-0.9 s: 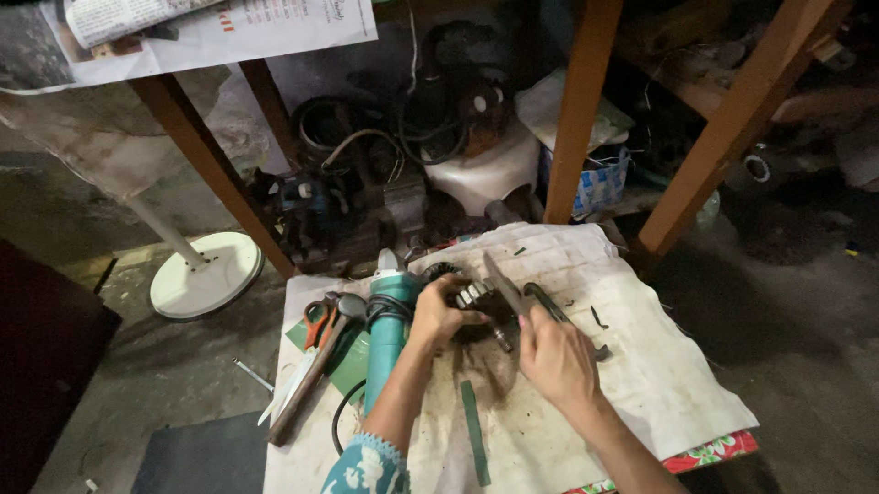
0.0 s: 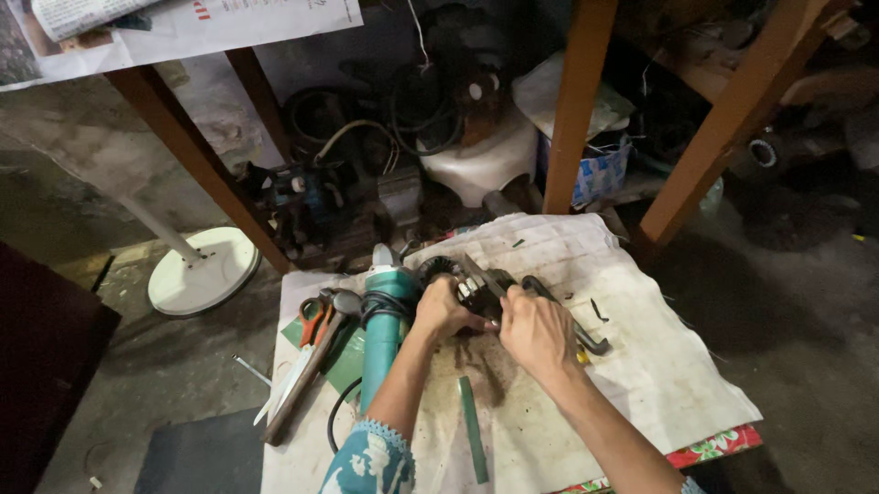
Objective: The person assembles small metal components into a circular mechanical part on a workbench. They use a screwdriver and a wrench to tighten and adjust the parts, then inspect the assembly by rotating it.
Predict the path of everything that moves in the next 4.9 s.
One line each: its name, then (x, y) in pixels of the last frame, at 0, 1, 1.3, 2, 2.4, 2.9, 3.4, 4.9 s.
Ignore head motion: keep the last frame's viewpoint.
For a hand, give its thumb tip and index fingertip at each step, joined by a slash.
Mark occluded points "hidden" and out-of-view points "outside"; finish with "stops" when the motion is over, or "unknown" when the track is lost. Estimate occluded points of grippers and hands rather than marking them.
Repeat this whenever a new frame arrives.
flat metal knife blade: (489, 281) (491, 282) (487, 278) (476, 273) (471, 269) (464, 270) (459, 270) (489, 305)
left hand: (489, 327)/(464, 291) (468, 311)/(465, 295) (465, 311)/(464, 290) (464, 309)/(460, 283) (461, 308)/(462, 281) (457, 311)/(456, 279) (455, 311)/(451, 284) (455, 316)/(445, 282)
right hand: (506, 301)/(517, 308) (504, 304)/(514, 311) (498, 299)/(508, 312) (490, 297)/(500, 306) (481, 287)/(490, 298) (477, 289)/(487, 299) (475, 291)/(484, 301) (497, 324)/(507, 334)

